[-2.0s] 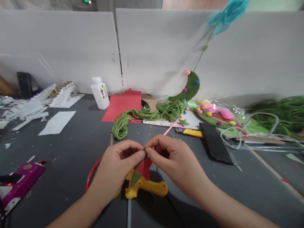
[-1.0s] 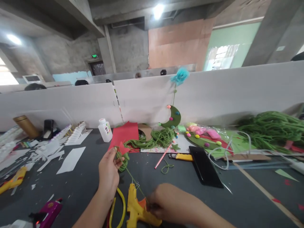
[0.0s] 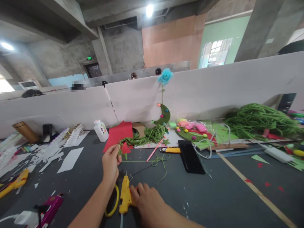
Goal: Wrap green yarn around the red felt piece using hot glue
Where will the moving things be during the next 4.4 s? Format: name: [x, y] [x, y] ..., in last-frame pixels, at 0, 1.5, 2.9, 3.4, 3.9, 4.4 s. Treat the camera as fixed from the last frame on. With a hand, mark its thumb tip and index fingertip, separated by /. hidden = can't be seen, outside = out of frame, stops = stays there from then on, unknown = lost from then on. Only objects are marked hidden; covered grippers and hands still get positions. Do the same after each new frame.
yellow hot glue gun: [126, 196] [139, 169] [143, 179] stops
red and green felt star: [125, 149] [123, 163] hidden hidden hidden hidden
single strand of green yarn: [156, 162] [143, 158] [145, 158] stops
left hand: [116, 144]/[115, 141] [121, 159]/[122, 162] [125, 166]/[127, 169] stops
right hand: [144, 210]/[132, 190] [134, 177]/[132, 176] [139, 179]/[139, 187] stops

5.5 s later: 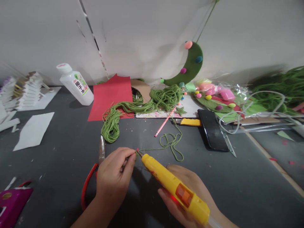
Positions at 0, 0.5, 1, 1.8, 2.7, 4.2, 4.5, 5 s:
yellow hot glue gun: [175, 189] [176, 188] [165, 192] [146, 200] [147, 183] stops
red and green felt star: hidden hidden [135, 151] [136, 148] [145, 146] [155, 186] [154, 178] [161, 170]
single strand of green yarn: [169, 142] [170, 142] [170, 143] [193, 172] [211, 129] [151, 169] [148, 164] [151, 152]
left hand: [131, 154]/[136, 157] [132, 154]/[137, 157] [130, 152]/[133, 155] [128, 139]/[128, 140] [140, 138]/[141, 141] [159, 165]/[152, 164] [157, 156]/[147, 160] [157, 141]/[150, 149]

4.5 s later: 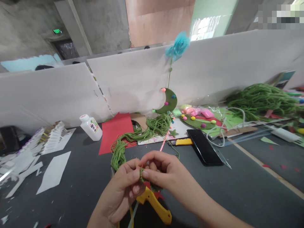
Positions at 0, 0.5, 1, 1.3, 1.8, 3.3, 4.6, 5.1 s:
red and green felt star: [145, 181] [150, 178] [147, 178] [148, 173] [146, 176] [134, 186] [148, 173] [146, 192]
single strand of green yarn: [142, 174] [144, 168] [144, 165] [145, 163] [157, 181] [150, 184] [154, 188] [147, 177]
left hand: [145, 168]/[142, 173] [145, 161]/[144, 167] [145, 158]/[143, 162] [144, 157]/[138, 165] [143, 162]/[145, 170] [141, 165]/[140, 171] [148, 176]/[147, 167] [147, 173]/[145, 176]
right hand: [140, 173]/[141, 169] [142, 166]/[142, 166] [143, 166]/[143, 170] [142, 162]/[143, 164] [141, 160]/[143, 160] [142, 170]/[147, 177] [150, 167]/[151, 173] [149, 172]/[150, 177]

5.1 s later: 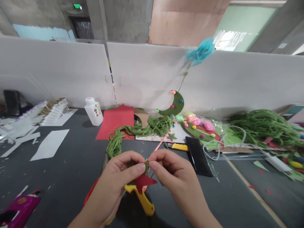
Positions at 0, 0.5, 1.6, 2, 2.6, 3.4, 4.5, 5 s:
red and green felt star: [144, 180] [141, 189] [138, 190] [131, 193] [144, 172] [145, 190] [147, 185] [142, 182]
single strand of green yarn: [147, 167] [147, 171] [147, 170] [145, 173] [147, 164] [148, 173] [148, 164] [145, 162]
left hand: [148, 163]/[145, 166] [148, 169]/[147, 172] [148, 169]/[145, 171] [146, 173]/[150, 170] [144, 164]/[144, 166] [148, 173]/[147, 174] [148, 166]/[149, 170] [147, 162]/[143, 164]
right hand: [150, 163]/[149, 167] [145, 164]/[147, 163] [146, 165]/[152, 168] [145, 170]/[142, 172] [151, 164]/[146, 166] [146, 169]/[148, 166] [150, 162]/[148, 167] [151, 165]/[145, 169]

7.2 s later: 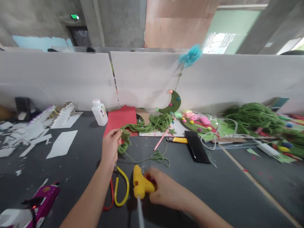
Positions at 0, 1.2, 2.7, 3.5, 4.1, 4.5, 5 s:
yellow hot glue gun: [142, 183] [178, 156] [183, 140] [158, 153] [144, 179] stops
red and green felt star: hidden [140, 144] [133, 140] [114, 130] [140, 139] [153, 143] [152, 144]
single strand of green yarn: hidden [152, 149] [155, 153] [141, 152] [144, 148] [157, 155] [155, 153]
right hand: [152, 196]/[146, 184] [157, 153]/[157, 154] [167, 141]/[169, 146] [156, 164]/[158, 160] [148, 159]/[148, 160] [153, 145]/[156, 148] [155, 143]/[155, 146]

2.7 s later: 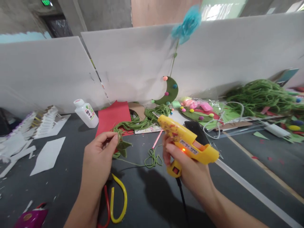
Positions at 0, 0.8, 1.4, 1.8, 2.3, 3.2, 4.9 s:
yellow hot glue gun: [185, 142] [154, 162] [141, 192] [141, 192] [141, 192] [141, 192] hidden
red and green felt star: [122, 147] [97, 137] [129, 146] [146, 149] [145, 151] [143, 158] [118, 141]
single strand of green yarn: [151, 160] [135, 158] [135, 157] [153, 165] [149, 163] [142, 146] [137, 161]
left hand: [120, 136]/[120, 137] [94, 129]/[94, 129] [124, 139]/[126, 142] [141, 149]/[147, 152] [141, 149]/[145, 148] [143, 144]/[142, 148] [113, 130]/[113, 134]
right hand: [164, 146]/[167, 151] [152, 177]/[155, 173] [142, 168]/[142, 170] [146, 152]/[150, 156] [149, 150]/[149, 154] [150, 160]/[143, 158] unknown

